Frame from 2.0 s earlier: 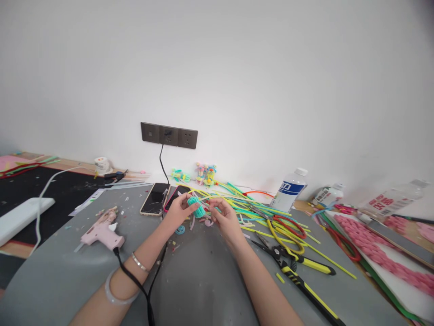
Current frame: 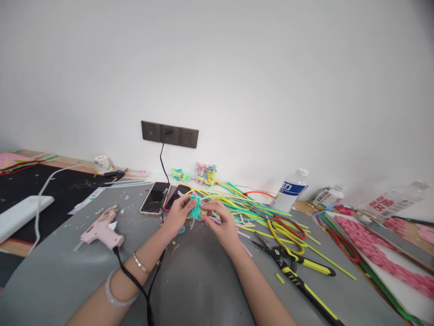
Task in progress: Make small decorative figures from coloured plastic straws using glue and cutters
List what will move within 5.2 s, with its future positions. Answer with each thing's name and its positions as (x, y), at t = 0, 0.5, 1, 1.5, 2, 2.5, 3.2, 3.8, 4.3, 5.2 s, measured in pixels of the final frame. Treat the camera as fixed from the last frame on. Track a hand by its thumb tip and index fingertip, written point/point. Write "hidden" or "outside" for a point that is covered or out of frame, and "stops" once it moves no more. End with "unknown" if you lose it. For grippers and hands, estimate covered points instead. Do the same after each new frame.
left hand: (197, 199)/(197, 204) (198, 201)/(194, 206) (201, 202)/(198, 199) (202, 206)/(193, 205) (205, 208)/(202, 203) (203, 209)/(202, 201) (200, 204)/(196, 201) (205, 222)/(208, 199) (209, 222)/(208, 217) (211, 223)/(212, 222)
right hand: (201, 215)/(200, 210) (201, 216)/(199, 211) (205, 211)/(201, 206) (197, 217)/(196, 207) (203, 213)/(202, 202) (205, 211)/(206, 202) (205, 211)/(206, 201) (204, 213)/(207, 199) (208, 219)/(216, 199) (300, 281)/(298, 254)

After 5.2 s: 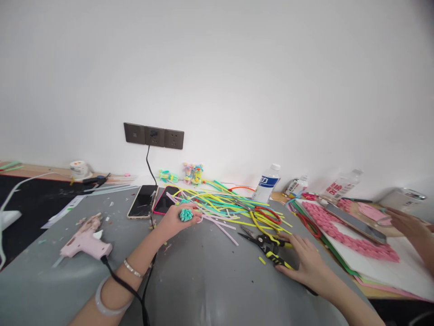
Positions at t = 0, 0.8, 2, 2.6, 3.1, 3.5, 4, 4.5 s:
black and yellow cutters: (271, 248) (277, 249) (233, 263) (238, 242) (213, 241) stops
left hand: (201, 220)/(202, 219) (205, 228)/(203, 227) (204, 230)/(198, 228) (203, 228)/(197, 227) (195, 224)/(197, 222) (197, 223)/(196, 221) (198, 220)/(197, 215) (199, 218)/(197, 215)
right hand: (279, 261)/(276, 238) (287, 239)/(260, 247) (226, 268)/(230, 253) (230, 247)/(235, 241) (217, 252)/(218, 241) (216, 255)/(217, 243) (215, 255)/(217, 246) (216, 256)/(215, 248)

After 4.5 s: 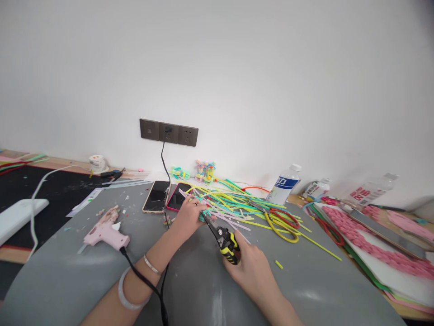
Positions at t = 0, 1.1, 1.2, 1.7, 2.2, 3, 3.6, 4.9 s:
teal straw bundle: (203, 216) (202, 215) (204, 218) (208, 245) (212, 225) (211, 227) (212, 227) (216, 233)
black and yellow cutters: (227, 242) (227, 240) (230, 242) (242, 261) (254, 242) (253, 251) (242, 250) (245, 253)
left hand: (213, 216)/(210, 213) (209, 219)/(209, 213) (211, 227)/(212, 216) (213, 271)/(216, 261) (225, 242)/(216, 229) (219, 245)/(213, 227) (219, 242)/(214, 225) (220, 249)/(214, 234)
right hand: (231, 255)/(230, 247) (230, 254)/(229, 244) (233, 254)/(232, 243) (253, 272)/(248, 262) (257, 255)/(254, 236) (257, 266)/(253, 248) (250, 262)/(248, 251) (252, 266)/(249, 252)

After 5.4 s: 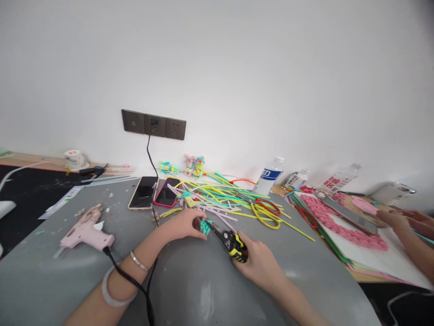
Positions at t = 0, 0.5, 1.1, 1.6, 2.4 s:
teal straw bundle: (205, 227) (205, 226) (206, 225) (205, 217) (209, 217)
black and yellow cutters: (233, 244) (234, 244) (244, 241) (256, 233) (266, 240)
left hand: (207, 242)/(205, 227) (210, 241)/(206, 228) (211, 239)/(207, 229) (207, 226)/(210, 211) (208, 221)/(208, 207)
right hand: (238, 259)/(236, 249) (238, 257)/(236, 249) (242, 252)/(244, 245) (250, 242)/(252, 236) (265, 246)/(265, 227)

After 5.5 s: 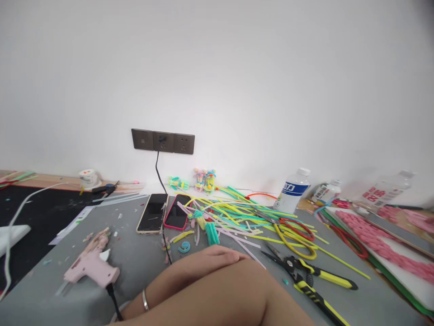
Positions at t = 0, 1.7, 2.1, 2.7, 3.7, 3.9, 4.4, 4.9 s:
pink hot glue gun: (92, 264) (92, 264) (92, 264) (83, 262) (217, 205) (255, 218) (253, 216) (250, 213)
left hand: (243, 257)/(256, 266) (235, 249)/(236, 253) (243, 271)/(257, 280) (226, 235)/(224, 242) (210, 220)/(211, 215) (208, 223)/(209, 225) (218, 237)/(213, 223) (218, 240)/(216, 220)

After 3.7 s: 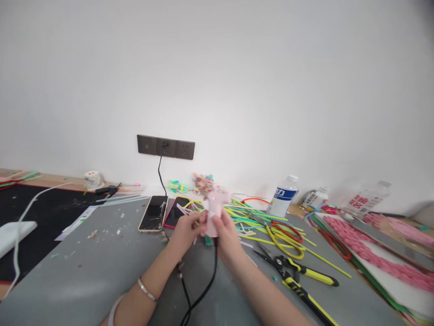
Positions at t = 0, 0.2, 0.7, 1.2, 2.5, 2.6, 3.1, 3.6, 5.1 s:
teal straw bundle: (208, 240) (208, 240) (212, 232) (216, 230) (205, 213) stops
pink hot glue gun: (214, 204) (247, 218) (246, 216) (244, 214) (240, 223) (240, 223) (241, 225) (242, 227) hidden
left hand: (208, 220)/(208, 216) (205, 223)/(207, 225) (215, 236)/(210, 224) (215, 239)/(213, 221) (209, 221)/(202, 213) (209, 221)/(202, 214) (208, 221)/(202, 214) (209, 221)/(202, 214) (213, 223)/(205, 216)
right hand: (213, 214)/(207, 211) (245, 221)/(233, 217) (242, 219)/(232, 230) (237, 216)/(235, 239) (238, 229)/(239, 257) (238, 229)/(239, 257) (237, 231)/(232, 248) (237, 233)/(228, 245) unknown

